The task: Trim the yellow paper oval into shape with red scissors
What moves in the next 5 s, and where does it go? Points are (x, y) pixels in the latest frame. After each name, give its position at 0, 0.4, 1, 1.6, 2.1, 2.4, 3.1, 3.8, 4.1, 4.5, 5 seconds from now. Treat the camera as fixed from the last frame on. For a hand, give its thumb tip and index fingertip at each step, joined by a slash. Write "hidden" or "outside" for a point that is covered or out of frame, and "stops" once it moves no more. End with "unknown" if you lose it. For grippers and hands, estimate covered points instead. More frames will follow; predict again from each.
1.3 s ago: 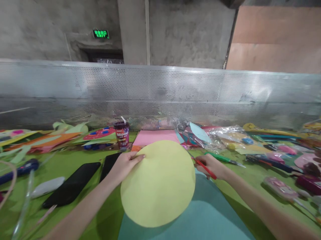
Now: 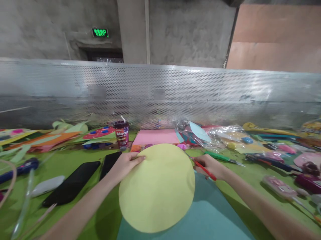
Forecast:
yellow paper oval: (157, 188) (157, 189) (157, 189) (156, 193) (156, 195) (156, 195) (155, 203) (156, 204) stops
left hand: (146, 157)/(147, 161) (147, 158)/(147, 162) (146, 158)/(147, 161) (147, 159)/(147, 164) (147, 160)/(147, 166) (147, 160)/(147, 165) (148, 164)/(143, 171) (148, 165)/(144, 171) (148, 165)/(142, 171) (148, 165)/(141, 172) (148, 166)/(145, 170)
right hand: (197, 167)/(198, 172) (197, 167)/(198, 171) (198, 167)/(201, 171) (197, 169)/(201, 173) (197, 169)/(200, 173) (197, 170)/(201, 173) (197, 170)/(202, 172) (197, 173)/(201, 175) stops

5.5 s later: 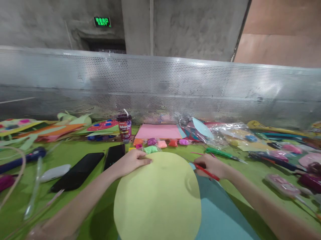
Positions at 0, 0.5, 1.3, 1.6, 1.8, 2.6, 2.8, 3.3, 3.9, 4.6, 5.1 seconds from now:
yellow paper oval: (157, 201) (158, 202) (157, 205) (158, 206) (158, 206) (158, 207) (158, 207) (159, 207) (158, 208) (159, 207) (169, 158)
red-handled scissors: (203, 169) (202, 170) (204, 169) (202, 171) (201, 172) (200, 170) (199, 170) (198, 170) (198, 171) (200, 166) (209, 147)
left hand: (153, 161)/(145, 166) (152, 161)/(146, 167) (153, 163)/(147, 167) (154, 163)/(148, 168) (154, 164)/(148, 169) (154, 164)/(147, 169) (154, 164)/(148, 169) (155, 165)/(147, 169) (155, 165)/(148, 170) (155, 165)/(146, 169) (149, 148)/(152, 146)
right hand: (199, 171)/(204, 172) (200, 171)/(203, 173) (199, 168)/(203, 170) (199, 171)/(203, 172) (199, 172)/(203, 173) (200, 169)/(204, 171) (200, 170)/(204, 171) (198, 170)/(202, 172) (198, 169)/(201, 173) (191, 165)/(194, 168) (198, 147)/(201, 147)

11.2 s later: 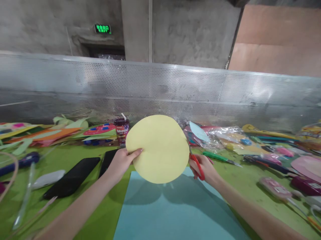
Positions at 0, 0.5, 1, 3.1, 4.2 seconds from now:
yellow paper oval: (158, 149) (158, 149) (158, 149) (142, 132) (147, 137)
red-handled scissors: (194, 161) (194, 161) (195, 161) (208, 156) (222, 173)
left hand: (142, 149)/(143, 149) (143, 149)/(144, 150) (143, 149)/(143, 149) (135, 145)/(135, 142) (139, 148)/(138, 145)
right hand: (189, 161)/(194, 167) (190, 161)/(194, 168) (190, 161)/(194, 168) (206, 161)/(212, 161) (204, 167)/(204, 166)

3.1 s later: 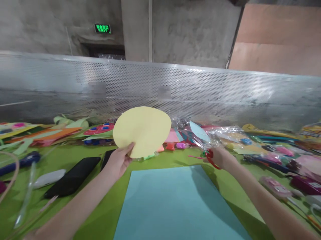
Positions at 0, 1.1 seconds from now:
yellow paper oval: (142, 131) (147, 137)
red-handled scissors: (209, 155) (222, 172)
right hand: (206, 161)/(213, 161) (204, 166)/(204, 166)

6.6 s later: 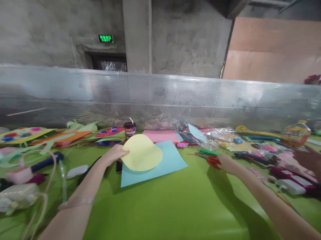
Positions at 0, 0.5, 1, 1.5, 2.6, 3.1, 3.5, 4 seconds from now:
yellow paper oval: (142, 153) (136, 146) (151, 158) (156, 153) (164, 155) stops
red-handled scissors: hidden (211, 153) (199, 153) (187, 153) (190, 152) (189, 155) stops
large light blue paper sheet: (156, 168) (148, 169) (164, 179) stops
left hand: (132, 152)/(131, 152) (125, 147)/(128, 147) (143, 148)/(145, 149) (145, 143)/(146, 142) (151, 145)/(151, 144) stops

